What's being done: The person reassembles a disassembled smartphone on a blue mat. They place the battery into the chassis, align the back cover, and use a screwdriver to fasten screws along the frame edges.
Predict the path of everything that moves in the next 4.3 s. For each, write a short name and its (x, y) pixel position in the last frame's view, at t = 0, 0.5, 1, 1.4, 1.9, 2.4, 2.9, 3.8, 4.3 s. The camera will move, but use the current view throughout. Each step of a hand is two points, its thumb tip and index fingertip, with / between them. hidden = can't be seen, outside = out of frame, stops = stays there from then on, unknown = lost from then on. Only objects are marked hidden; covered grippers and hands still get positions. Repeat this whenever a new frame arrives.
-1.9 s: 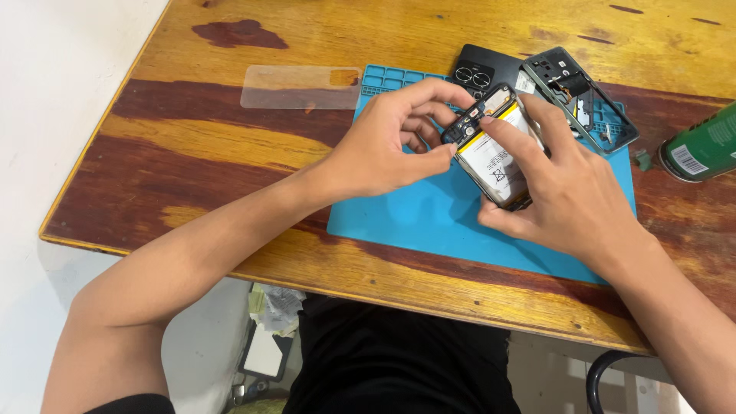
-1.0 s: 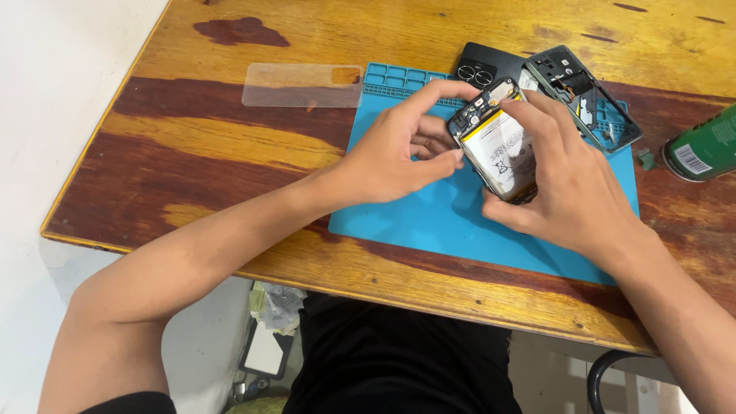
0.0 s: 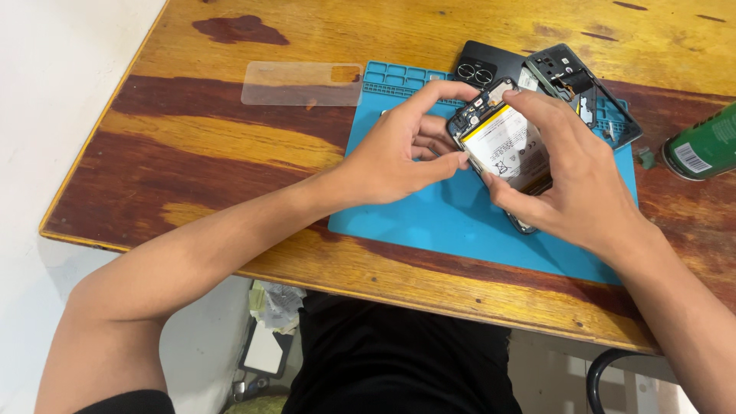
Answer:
open phone chassis with battery: (508, 152) (508, 153) (510, 153) (515, 152) (523, 150) (533, 155) stops
left hand: (462, 164)/(475, 95) (463, 162)/(476, 94) (462, 162)/(476, 93) (467, 174)/(485, 92) (470, 177)/(489, 94) (478, 189)/(502, 108) (481, 192)/(506, 105) (480, 178)/(502, 105) (483, 179)/(503, 102)
right hand: (488, 181)/(509, 95) (488, 186)/(507, 98) (490, 182)/(511, 97) (489, 174)/(528, 84) (491, 170)/(541, 80) (496, 165)/(556, 81) (503, 162)/(555, 83) (498, 163)/(549, 86) (499, 162)/(548, 85)

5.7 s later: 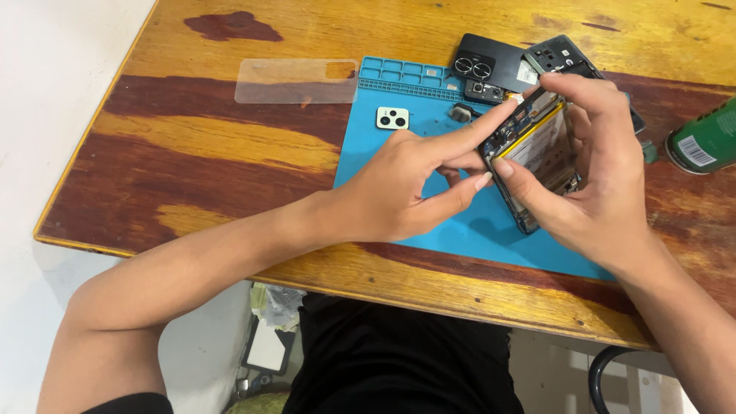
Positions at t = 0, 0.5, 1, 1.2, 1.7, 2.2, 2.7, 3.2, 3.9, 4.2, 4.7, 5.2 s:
open phone chassis with battery: (536, 156) (535, 155) (536, 156) (532, 155) (519, 153) (465, 210) (471, 212) stops
black cleaning brush: (474, 115) (474, 115) (474, 115) (474, 115) (474, 115) (474, 115) (474, 115) (532, 132) (516, 208) (567, 195) (480, 238) (426, 256)
square camera lens cover: (392, 118) (392, 118) (392, 118) (392, 118) (392, 118) (392, 118) (392, 118) (392, 118) (398, 133) (404, 132) hidden hidden
left hand: (480, 186)/(500, 100) (480, 190)/(500, 104) (480, 175)/(503, 96) (470, 174)/(494, 95) (479, 161)/(499, 82) (418, 79)/(416, 70) (407, 144)/(403, 113) (410, 164)/(425, 117) (405, 154)/(415, 126) (422, 173)/(425, 124) (391, 233)/(431, 139) (391, 236)/(433, 142)
right hand: (503, 165)/(548, 81) (501, 166)/(546, 82) (499, 161)/(543, 81) (506, 165)/(533, 96) (484, 209)/(528, 97) (460, 256)/(458, 148) (557, 146)/(568, 111) (542, 134)/(554, 122) (534, 199)/(529, 196) (570, 176)/(586, 185) (487, 274)/(473, 187) (433, 280)/(427, 204)

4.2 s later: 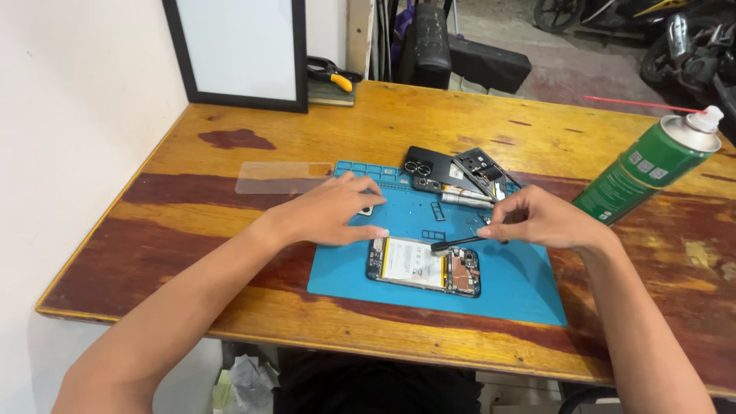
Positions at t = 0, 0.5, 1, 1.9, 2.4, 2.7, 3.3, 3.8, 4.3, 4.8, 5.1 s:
black cleaning brush: (469, 240) (412, 262) (383, 279) (386, 284) (387, 283) (371, 285) (362, 283) (385, 275) (373, 282) (382, 278) (382, 284)
left hand: (379, 238)/(379, 204) (358, 284)/(384, 214) stops
right hand: (483, 237)/(496, 243) (429, 306)/(415, 244) (391, 316)/(384, 259) (392, 316)/(380, 257) (390, 315)/(382, 260) (378, 314)/(381, 266) (370, 313)/(381, 263) (396, 306)/(386, 263) (389, 306)/(383, 257) (389, 303)/(385, 257) (390, 303)/(388, 261)

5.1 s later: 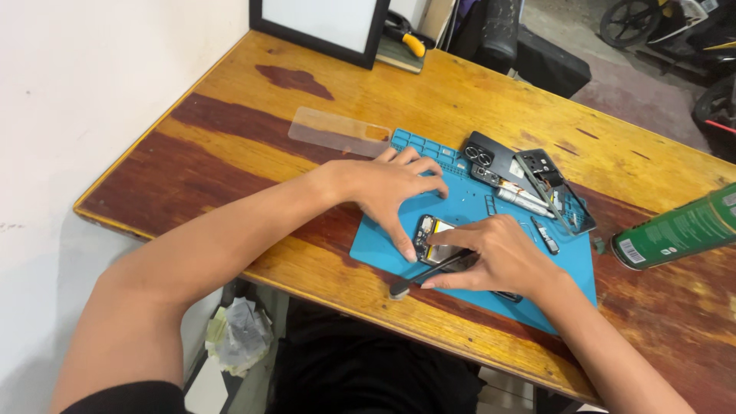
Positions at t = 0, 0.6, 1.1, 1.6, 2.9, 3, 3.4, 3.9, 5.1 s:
black cleaning brush: (435, 269) (455, 269) (550, 215) (578, 205) (543, 190) (542, 190) (516, 206) stops
square camera lens cover: hidden hidden (449, 187) (449, 187) (426, 183) (427, 183) (440, 188) (435, 188) (447, 192)
hollow phone housing frame: (554, 192) (554, 192) (554, 192) (554, 192) (554, 192) (554, 192) (554, 192) (561, 191) (512, 173)
left hand: (400, 263)/(440, 197) (400, 268)/(441, 194) (430, 268)/(463, 196) (472, 319)/(507, 268) (423, 199)/(427, 182) (425, 200)/(424, 180) (437, 183)/(440, 181) (434, 195)/(434, 185) (478, 190)/(493, 173)
right hand: (432, 289)/(435, 246) (442, 309)/(434, 245) (523, 211)/(541, 222) (531, 200)/(570, 216) (541, 197)/(561, 205) (539, 197)/(561, 208) (498, 209)/(500, 204) (550, 180)/(564, 168) (518, 175)/(534, 134)

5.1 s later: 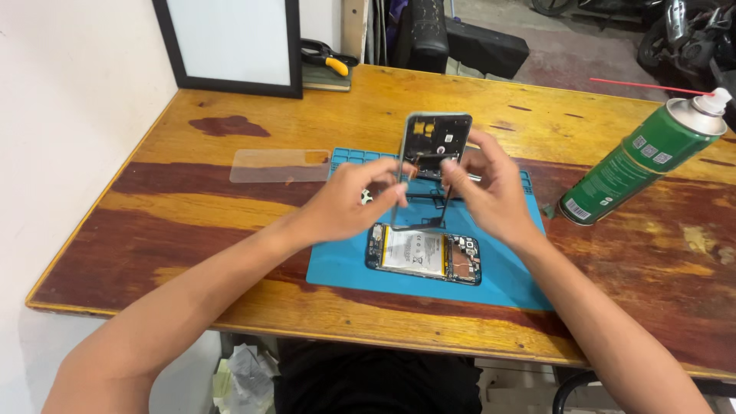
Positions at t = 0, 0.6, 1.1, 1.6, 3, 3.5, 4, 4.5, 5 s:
hollow phone housing frame: (429, 168) (420, 144) (378, 151) (365, 163) (359, 165) stops
small black speaker module: (498, 218) (498, 218) (498, 218) (503, 217) (401, 184) (392, 207) (384, 227) (388, 222) (383, 216)
left hand: (405, 191)/(417, 171) (394, 169)/(398, 120) (364, 189)/(348, 130) (354, 198)/(338, 148) (390, 193)/(386, 193) (389, 228)/(376, 230) (386, 227)/(377, 234) (387, 231)/(381, 225) (386, 208)/(392, 203)
right hand: (444, 167)/(448, 126) (460, 158)/(459, 157) (485, 189)/(494, 187) (513, 226)/(522, 219) (420, 205)/(418, 196) (406, 219)/(399, 195) (389, 255)/(386, 215) (392, 245)/(392, 202) (397, 237)/(397, 229)

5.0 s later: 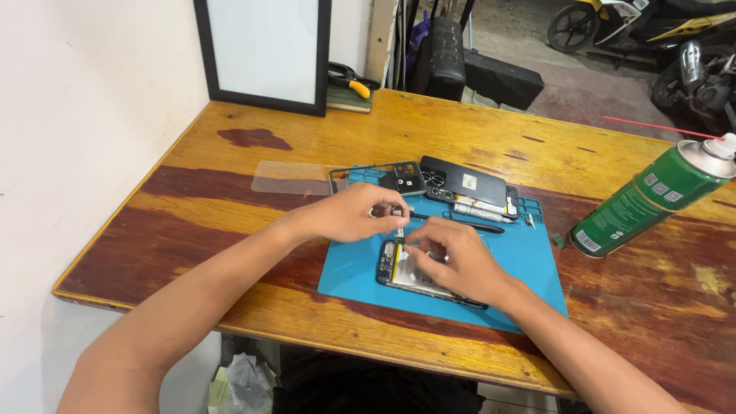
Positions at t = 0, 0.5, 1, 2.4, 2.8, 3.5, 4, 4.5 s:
small black speaker module: (399, 231) (392, 249) (392, 253) (390, 257) (388, 257) (388, 257) (385, 263) (385, 263)
left hand: (401, 224)/(407, 219) (397, 247)/(400, 234) (394, 260)/(393, 239) (386, 284)/(389, 239) (387, 285)/(387, 239) (383, 283)/(386, 242) (376, 280)/(387, 242) (381, 258)/(384, 236)
right hand: (410, 253)/(410, 245) (412, 250)/(406, 234) (412, 252)/(407, 221) (410, 266)/(406, 257) (406, 279)/(398, 264) (402, 293)/(392, 271) (403, 311)/(394, 278) (402, 317)/(390, 278)

